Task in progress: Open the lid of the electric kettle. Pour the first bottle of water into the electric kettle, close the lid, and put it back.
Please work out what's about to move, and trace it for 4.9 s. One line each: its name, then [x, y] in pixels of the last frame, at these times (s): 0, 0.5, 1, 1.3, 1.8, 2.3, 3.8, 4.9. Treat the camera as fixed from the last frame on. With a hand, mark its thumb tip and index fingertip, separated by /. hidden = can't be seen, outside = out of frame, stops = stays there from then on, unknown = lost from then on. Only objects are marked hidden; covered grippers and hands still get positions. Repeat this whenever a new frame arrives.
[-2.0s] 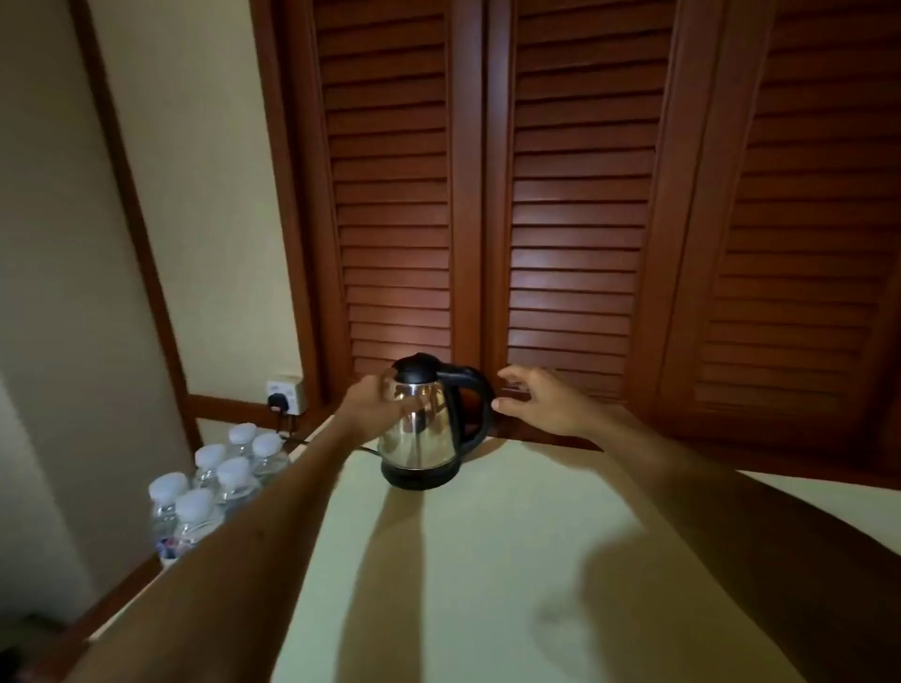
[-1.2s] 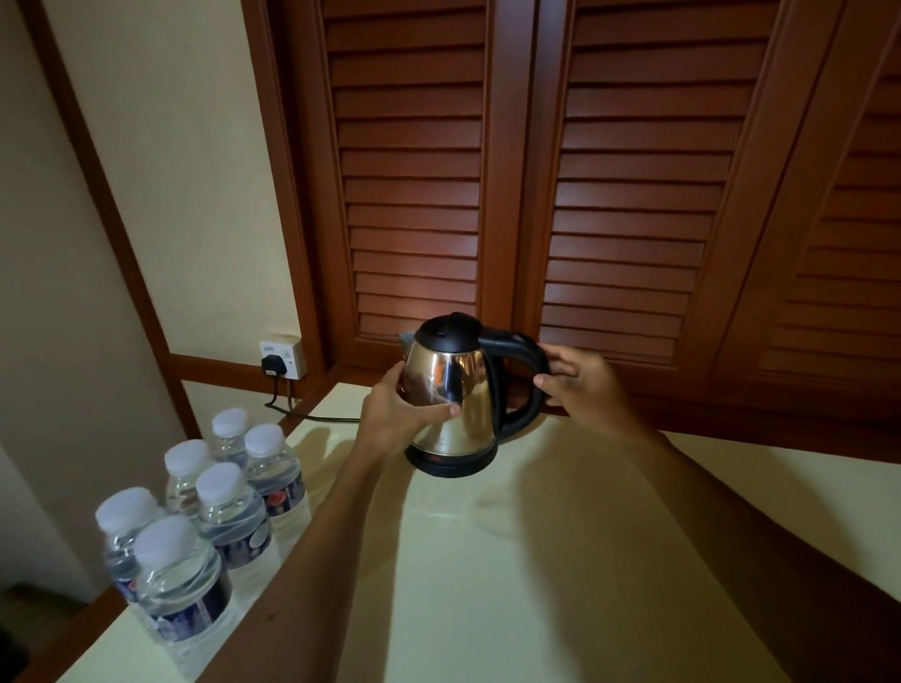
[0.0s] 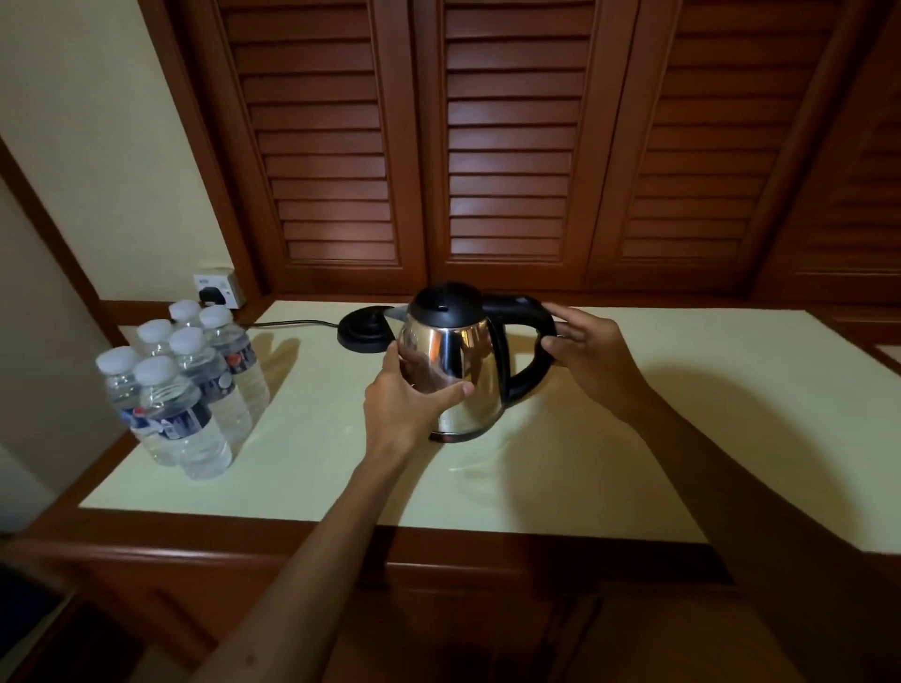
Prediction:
steel electric kettle: [455, 363] [450, 365] [444, 356] [446, 349] [455, 338] [466, 335] [463, 327] [463, 327]
small plastic water bottle: [183, 420] [183, 420] [183, 420] [183, 420] [183, 420] [183, 420] [195, 417] [343, 409]
white bottle cap: [155, 370] [155, 370] [155, 370] [155, 370] [155, 370] [155, 370] [174, 369] [331, 355]
left hand: [472, 385]/[416, 347] [456, 384]/[410, 329] [451, 371]/[409, 318] [453, 367]/[411, 313] [457, 359]/[420, 302] [466, 352]/[427, 302] [201, 446]/[164, 413] [339, 431]/[317, 380]
right hand: [547, 343]/[540, 304] [507, 295]/[512, 278] [431, 285]/[431, 281] [439, 275]/[435, 274] [531, 247]/[525, 237] [552, 263]/[552, 248] [157, 385]/[152, 358] [302, 358]/[325, 357]

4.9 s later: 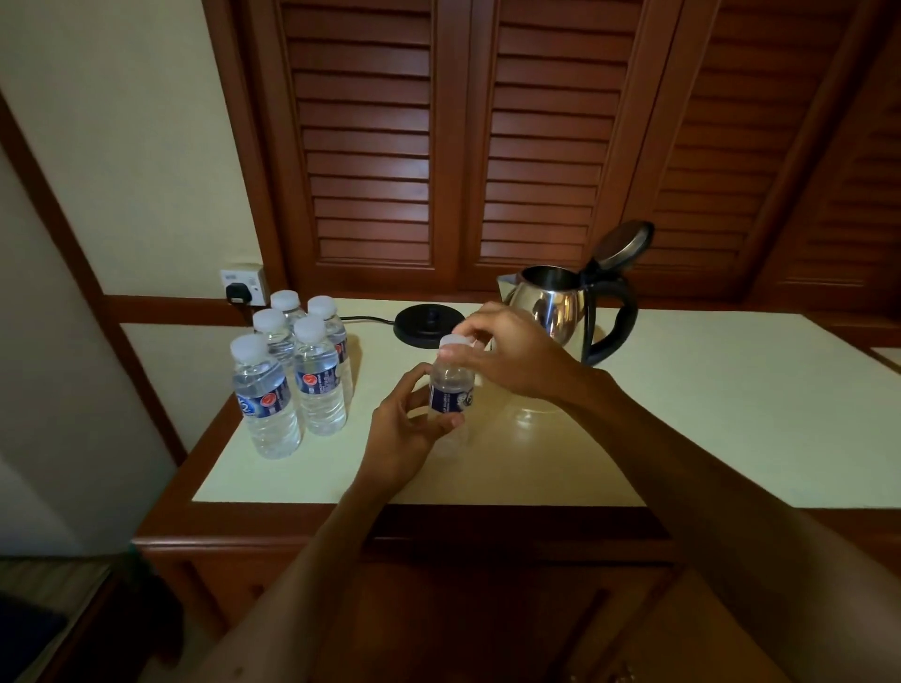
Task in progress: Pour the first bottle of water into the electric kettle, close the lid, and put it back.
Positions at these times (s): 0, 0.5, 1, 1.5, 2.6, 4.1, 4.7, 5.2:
small plastic water bottle: [450, 397] [451, 396] [451, 396] [469, 380] [492, 294] [485, 282] [485, 276] [487, 275]
white bottle cap: [455, 344] [455, 343] [460, 331] hidden [574, 435] stops
left hand: [458, 417]/[441, 368] [458, 415]/[439, 364] [456, 419]/[440, 370] [484, 402]/[461, 359] [512, 315]/[501, 274] [490, 304]/[493, 264] [485, 295]/[490, 250] [488, 289]/[492, 246]
right hand: [442, 345]/[452, 346] [448, 351]/[426, 325] [463, 336]/[429, 305] [567, 442]/[565, 422] [625, 417]/[611, 394] stops

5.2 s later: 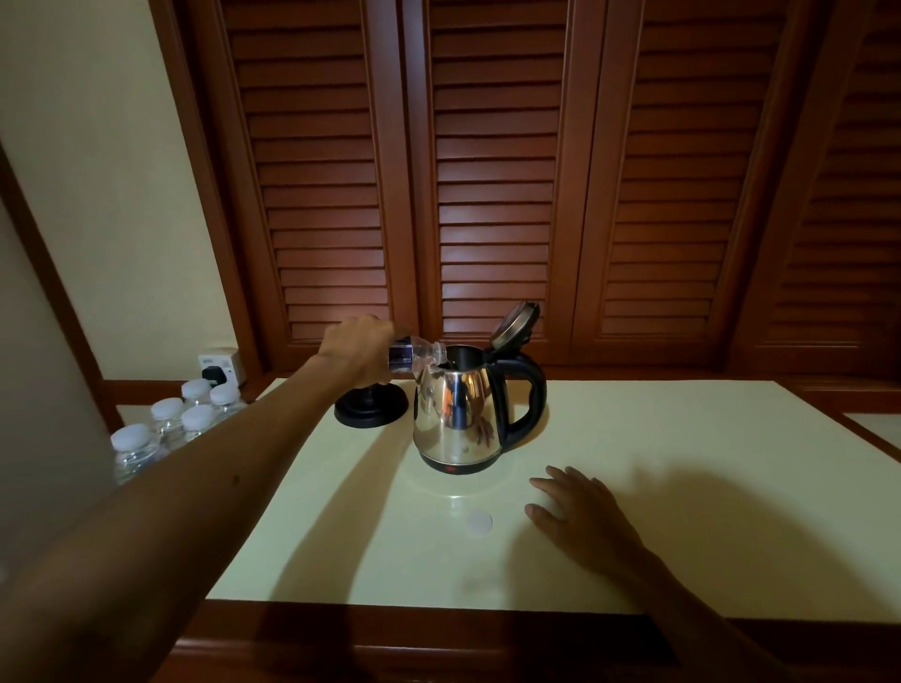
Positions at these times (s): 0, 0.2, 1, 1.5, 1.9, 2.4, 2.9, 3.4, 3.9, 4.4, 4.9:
small plastic water bottle: [398, 356] [399, 355] [401, 350] [404, 347] [405, 339] [410, 335] [415, 335] [414, 335] [403, 355] [390, 451] [389, 464]
white bottle cap: [479, 522] [479, 522] [479, 522] [479, 522] [479, 522] [479, 522] [479, 522] [479, 522] [479, 522] [456, 488] [432, 451]
left hand: [389, 371]/[396, 330] [398, 368]/[398, 331] [391, 358]/[398, 326] [395, 344]/[418, 314] [394, 334]/[424, 302] [398, 333]/[431, 303] [401, 333]/[435, 306] [399, 334]/[434, 306] [399, 374]/[406, 334] [407, 470]/[386, 426] [405, 496]/[379, 440]
right hand: [531, 502]/[530, 475] [530, 502]/[531, 476] [530, 503]/[530, 475] [531, 503]/[530, 475] [530, 503]/[531, 476] [530, 502]/[531, 474] [531, 503]/[531, 473] [530, 503]/[532, 474] [531, 503]/[532, 475] [530, 509]/[535, 488] [466, 529]/[467, 514]

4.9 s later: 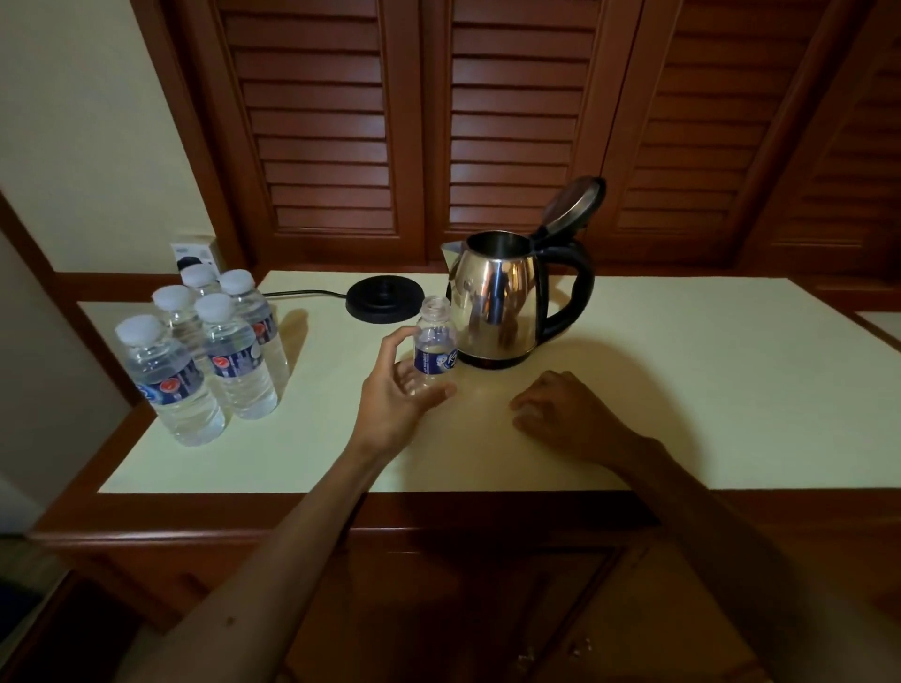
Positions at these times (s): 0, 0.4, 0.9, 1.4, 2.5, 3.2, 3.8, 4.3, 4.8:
small plastic water bottle: [435, 358] [437, 356] [440, 355] [438, 357] [442, 360] [444, 361] [464, 351] [657, 350] [823, 310]
white bottle cap: [484, 345] [466, 310] [437, 303] [438, 303] [441, 308] [446, 309] [473, 304] [679, 305] [860, 271]
left hand: [454, 390]/[424, 333] [453, 387]/[425, 329] [453, 387]/[422, 328] [453, 388]/[421, 332] [453, 390]/[427, 330] [454, 391]/[432, 331] [458, 406]/[439, 340] [579, 408]/[581, 390] [724, 337]/[720, 322]
right hand: [514, 420]/[510, 406] [463, 318]/[457, 296] [440, 306]/[417, 287] [412, 308]/[424, 305] [439, 307]/[426, 296] [430, 312]/[438, 303] [449, 348]/[463, 329] [638, 356]/[666, 324] [810, 326]/[832, 305]

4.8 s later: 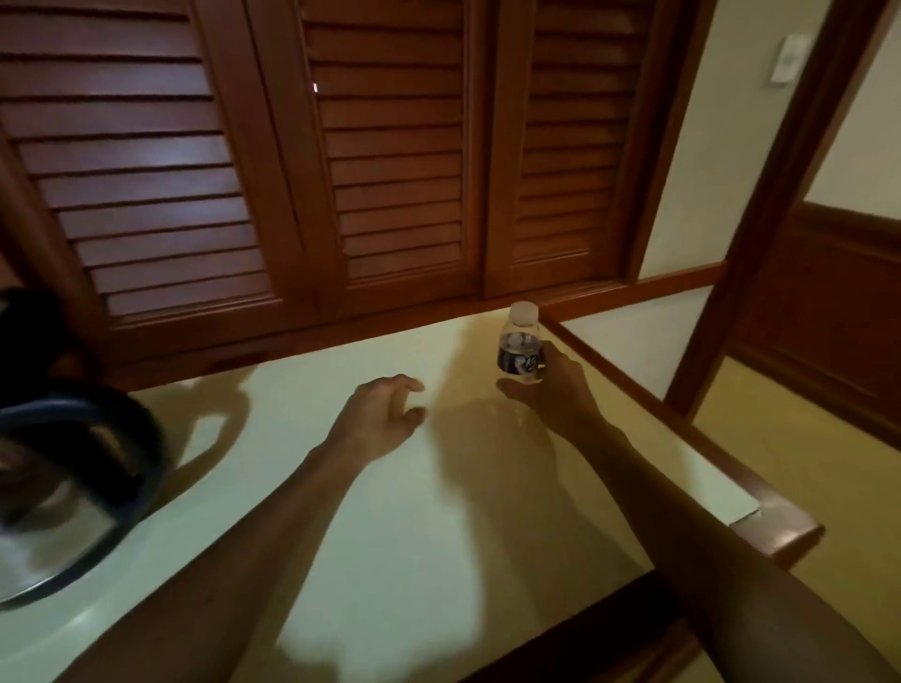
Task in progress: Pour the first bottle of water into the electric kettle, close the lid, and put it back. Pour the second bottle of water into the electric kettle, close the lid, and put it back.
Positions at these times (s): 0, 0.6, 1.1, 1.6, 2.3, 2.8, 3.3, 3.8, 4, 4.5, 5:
small plastic water bottle: [520, 353] [522, 289] [515, 281] stops
white bottle cap: [524, 313] [526, 252] [519, 243] stops
left hand: [425, 413]/[423, 392] [440, 362]/[419, 341] [442, 361]/[420, 337] [443, 362]/[419, 343] [296, 557]/[299, 513] outside unknown
right hand: [498, 383]/[521, 349] [510, 320]/[522, 302] [505, 317]/[514, 297] [517, 327]/[534, 300] [345, 508]/[361, 479] outside outside outside outside outside outside

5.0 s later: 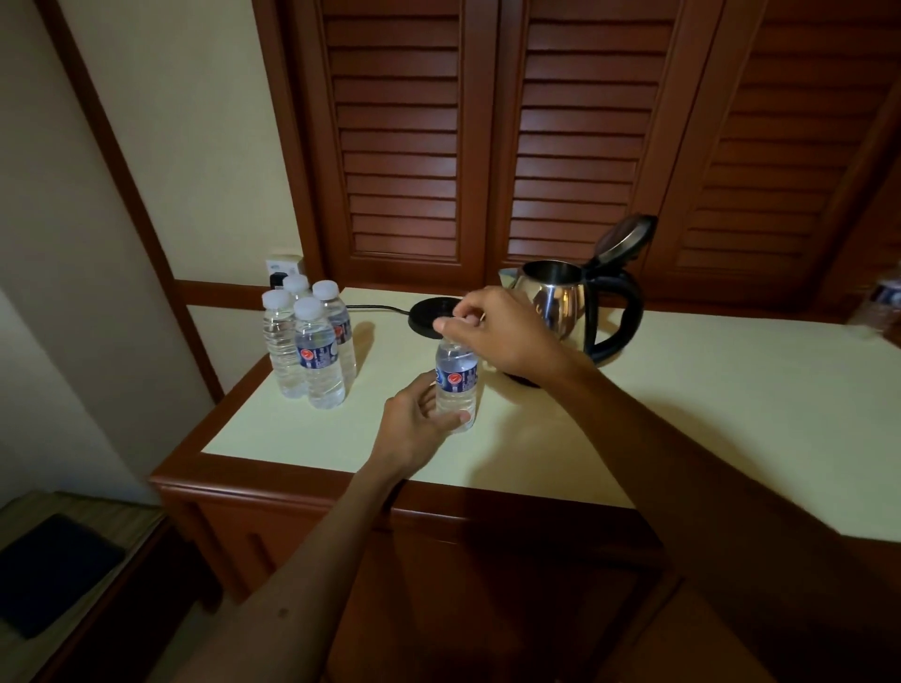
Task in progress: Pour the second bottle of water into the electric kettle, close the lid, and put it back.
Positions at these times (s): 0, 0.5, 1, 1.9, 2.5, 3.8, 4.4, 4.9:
small plastic water bottle: [456, 377] [457, 380] [457, 380] [456, 380] [451, 376] [495, 284] [489, 273] [491, 270]
white bottle cap: [456, 325] [455, 329] [455, 330] [502, 324] hidden [527, 419] stops
left hand: [466, 417]/[456, 378] [463, 416]/[457, 382] [463, 418]/[458, 383] [462, 419]/[458, 380] [462, 413]/[448, 374] [498, 306]/[475, 284] [473, 295]/[460, 259] [472, 292]/[475, 249]
right hand: [438, 320]/[453, 326] [450, 337]/[456, 344] [437, 344]/[458, 339] [493, 332]/[489, 318] [554, 423]/[565, 393] [595, 429]/[601, 393] stops

